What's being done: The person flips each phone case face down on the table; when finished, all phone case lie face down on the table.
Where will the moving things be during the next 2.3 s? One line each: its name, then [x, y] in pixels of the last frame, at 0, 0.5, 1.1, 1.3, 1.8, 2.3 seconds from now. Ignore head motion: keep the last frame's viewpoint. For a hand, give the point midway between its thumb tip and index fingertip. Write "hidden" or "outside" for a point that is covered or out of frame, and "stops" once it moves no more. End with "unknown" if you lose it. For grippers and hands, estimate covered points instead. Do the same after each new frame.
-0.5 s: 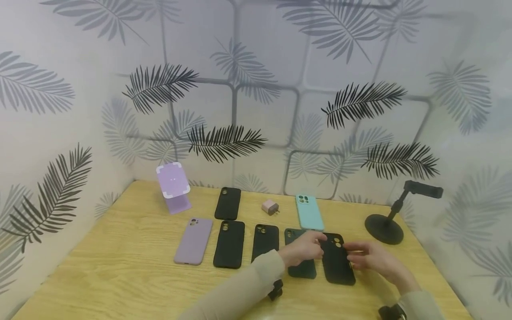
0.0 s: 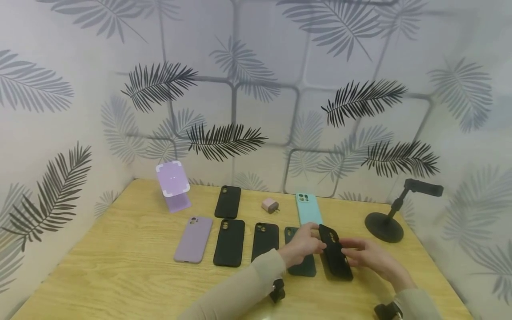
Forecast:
right hand: [335, 238] [327, 236] [326, 229] [329, 227] [336, 231] [341, 242]

